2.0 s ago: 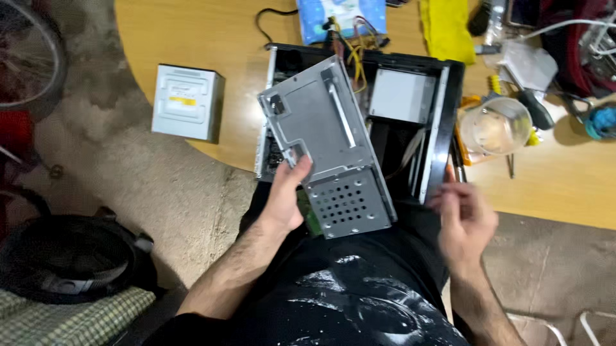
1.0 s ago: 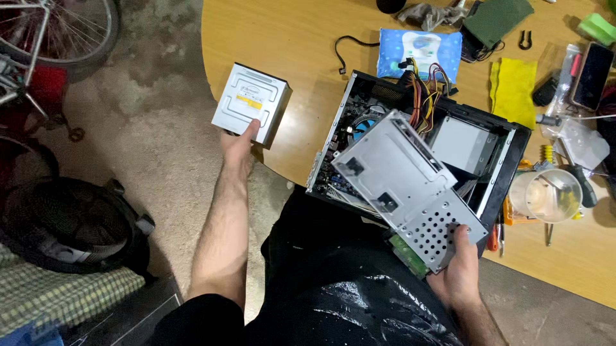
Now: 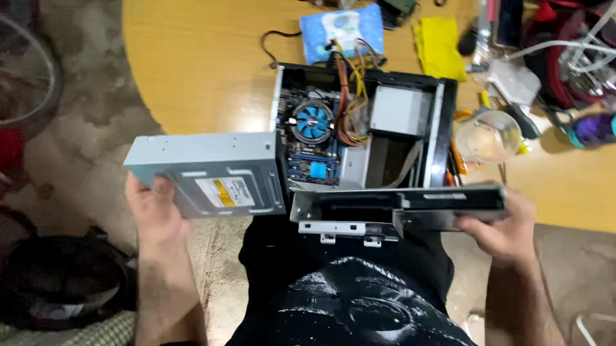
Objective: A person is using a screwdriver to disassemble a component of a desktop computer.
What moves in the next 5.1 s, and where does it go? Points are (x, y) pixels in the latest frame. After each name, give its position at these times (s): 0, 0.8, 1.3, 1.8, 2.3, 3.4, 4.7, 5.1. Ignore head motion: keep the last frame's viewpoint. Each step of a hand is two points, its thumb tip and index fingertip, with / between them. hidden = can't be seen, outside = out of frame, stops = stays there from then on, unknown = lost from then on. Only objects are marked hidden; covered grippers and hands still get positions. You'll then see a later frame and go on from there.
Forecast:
silver optical drive with yellow label: (210, 177) (286, 189) (299, 190) (287, 181) (294, 208) (254, 132) (324, 151) (330, 171)
metal drive cage with attached hard disk: (395, 211) (416, 137) (417, 130) (393, 153) (416, 188) (386, 224) (383, 231) (379, 233)
left hand: (161, 184)/(158, 152) (246, 178)/(261, 183) (261, 182)/(277, 183) (247, 173)/(269, 169) (266, 248)/(280, 203) (251, 180)/(237, 132) (289, 178)/(295, 158) (305, 205)/(304, 160)
right hand: (457, 225)/(464, 198) (479, 174)/(451, 179) (466, 176)/(444, 176) (447, 210)/(450, 195) (476, 210)/(490, 197) (446, 227)/(458, 211) (441, 228)/(449, 206) (437, 227)/(443, 206)

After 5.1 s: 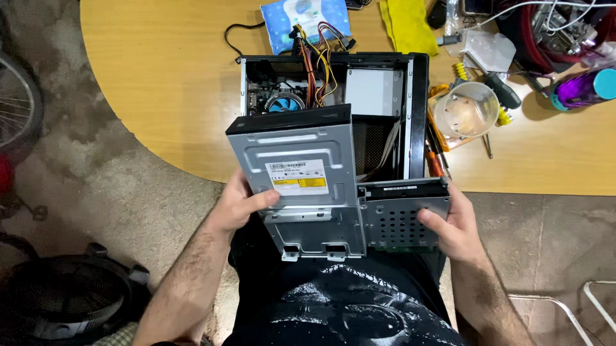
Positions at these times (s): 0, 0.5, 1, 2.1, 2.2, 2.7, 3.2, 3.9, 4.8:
silver optical drive with yellow label: (295, 163) (304, 153) (322, 209) (299, 147) (303, 146) (306, 151) (322, 220) (331, 242) (333, 248)
metal drive cage with attached hard disk: (360, 221) (358, 205) (364, 191) (317, 174) (317, 174) (316, 173) (340, 220) (347, 240) (351, 242)
left hand: (280, 201)/(275, 155) (281, 146)/(269, 115) (267, 164)/(302, 152) (257, 153)/(275, 144) (262, 150)/(269, 135) (265, 159)/(265, 134) (323, 254)/(293, 214) (309, 274)/(284, 238) (303, 285)/(292, 241)
right hand: (417, 209)/(421, 187) (423, 185)/(419, 172) (430, 173)/(429, 164) (375, 257)/(379, 192) (377, 246)/(387, 168) (353, 228)/(364, 162) (364, 242)/(374, 185) (355, 253)/(355, 199) (378, 251)/(368, 222)

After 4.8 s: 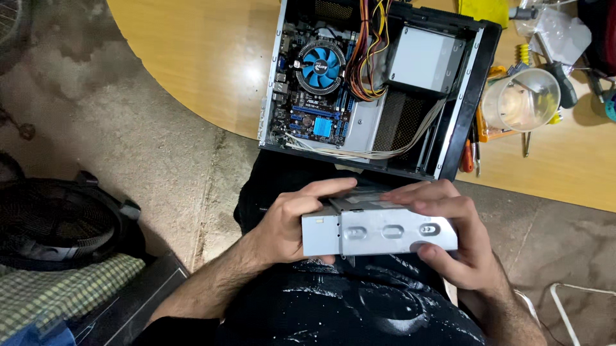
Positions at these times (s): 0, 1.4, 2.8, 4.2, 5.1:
silver optical drive with yellow label: (371, 231) (383, 223) (389, 222) (356, 180) (388, 159)
metal drive cage with attached hard disk: (393, 229) (392, 228) (398, 227) (349, 181) (345, 159)
left hand: (332, 264)/(321, 215) (334, 266)/(343, 199) (330, 261)/(337, 200) (288, 209)/(305, 162) (329, 185)/(316, 140)
right hand: (423, 243)/(418, 211) (481, 220)/(444, 204) (532, 234)/(452, 206) (412, 201)/(419, 164) (406, 181)/(420, 141)

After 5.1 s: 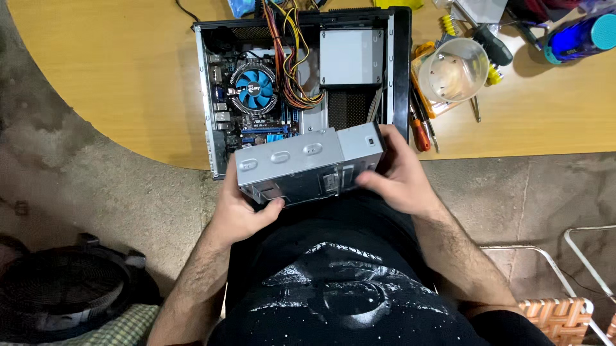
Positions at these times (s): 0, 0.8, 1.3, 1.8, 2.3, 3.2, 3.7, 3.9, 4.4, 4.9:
silver optical drive with yellow label: (332, 161) (448, 182) (342, 242) (314, 254) (315, 249) (464, 183) (404, 139) (399, 142) (376, 146) (347, 166)
metal drive cage with attached hard disk: (291, 171) (278, 149) (276, 128) (299, 160) (313, 168) (271, 157) (267, 164) (270, 164) (268, 170) (300, 179)
left hand: (283, 199)/(260, 160) (267, 178)/(248, 152) (281, 166)/(257, 133) (301, 203)/(267, 134) (305, 206)/(280, 149) (246, 180)/(256, 139) (240, 182)/(252, 148) (246, 184)/(253, 147) (268, 188)/(263, 165) (291, 213)/(278, 163)
right hand: (352, 178)/(358, 136) (593, 195)/(524, 199) (391, 299)/(391, 304) (382, 295)/(342, 302) (372, 224)/(354, 262) (530, 197)/(537, 163) (457, 146)/(470, 113) (453, 149)/(467, 119) (427, 147)/(436, 107) (388, 174)/(381, 135)

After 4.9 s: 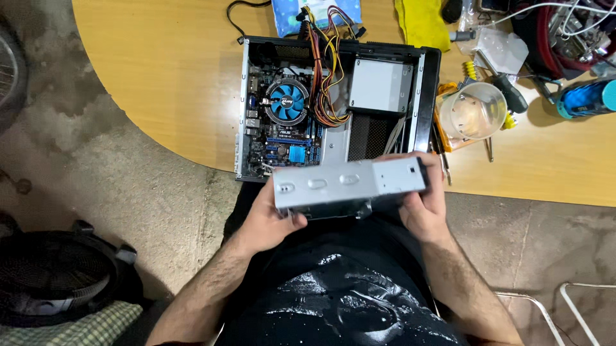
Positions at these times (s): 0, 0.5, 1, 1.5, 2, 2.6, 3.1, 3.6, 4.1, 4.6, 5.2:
silver optical drive with yellow label: (371, 183) (366, 223) (341, 230) (342, 232) (338, 232) (331, 232) (321, 233) (321, 234) (327, 233) (336, 231) (341, 231)
metal drive cage with attached hard disk: (322, 189) (331, 228) (346, 236) (347, 238) (341, 238) (338, 238) (340, 239) (343, 238) (344, 238) stops
left hand: (310, 221)/(303, 172) (309, 279)/(317, 202) (310, 271)/(307, 209) (312, 278)/(304, 216) (304, 277)/(302, 214) (300, 277)/(296, 213) (306, 276)/(292, 216) (307, 272)/(286, 223) (310, 263)/(287, 223) (311, 258)/(290, 222) (310, 257)/(292, 220)
right hand: (410, 194)/(405, 158) (423, 248)/(378, 199) (420, 254)/(378, 206) (416, 260)/(379, 209) (406, 255)/(373, 209) (403, 260)/(368, 208) (401, 271)/(362, 208) (401, 269)/(365, 212) (400, 267)/(368, 210) (407, 268)/(373, 210) (407, 264)/(375, 208)

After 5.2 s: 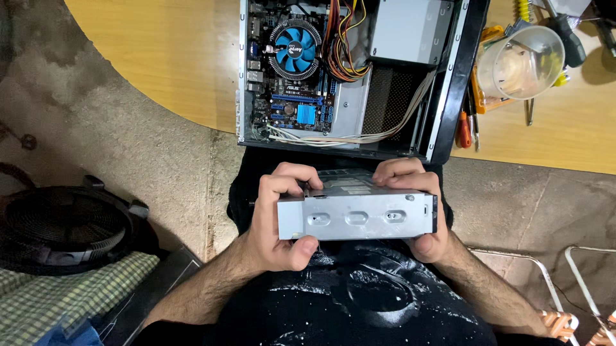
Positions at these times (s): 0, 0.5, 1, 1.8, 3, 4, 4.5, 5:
silver optical drive with yellow label: (354, 210) (355, 211) (356, 211) (355, 211) (360, 204) (362, 206) (362, 206) (369, 206)
left hand: (318, 241)/(298, 198) (330, 247)/(298, 199) (329, 234)/(297, 199) (333, 238)/(306, 194) (340, 222)/(332, 183) (343, 228)/(333, 188) (342, 227)/(333, 189) (353, 228)/(350, 192)
right hand: (427, 250)/(393, 183) (427, 248)/(394, 182) (451, 238)/(394, 179) (440, 225)/(395, 184) (423, 225)/(395, 181) (435, 227)/(394, 183) stops

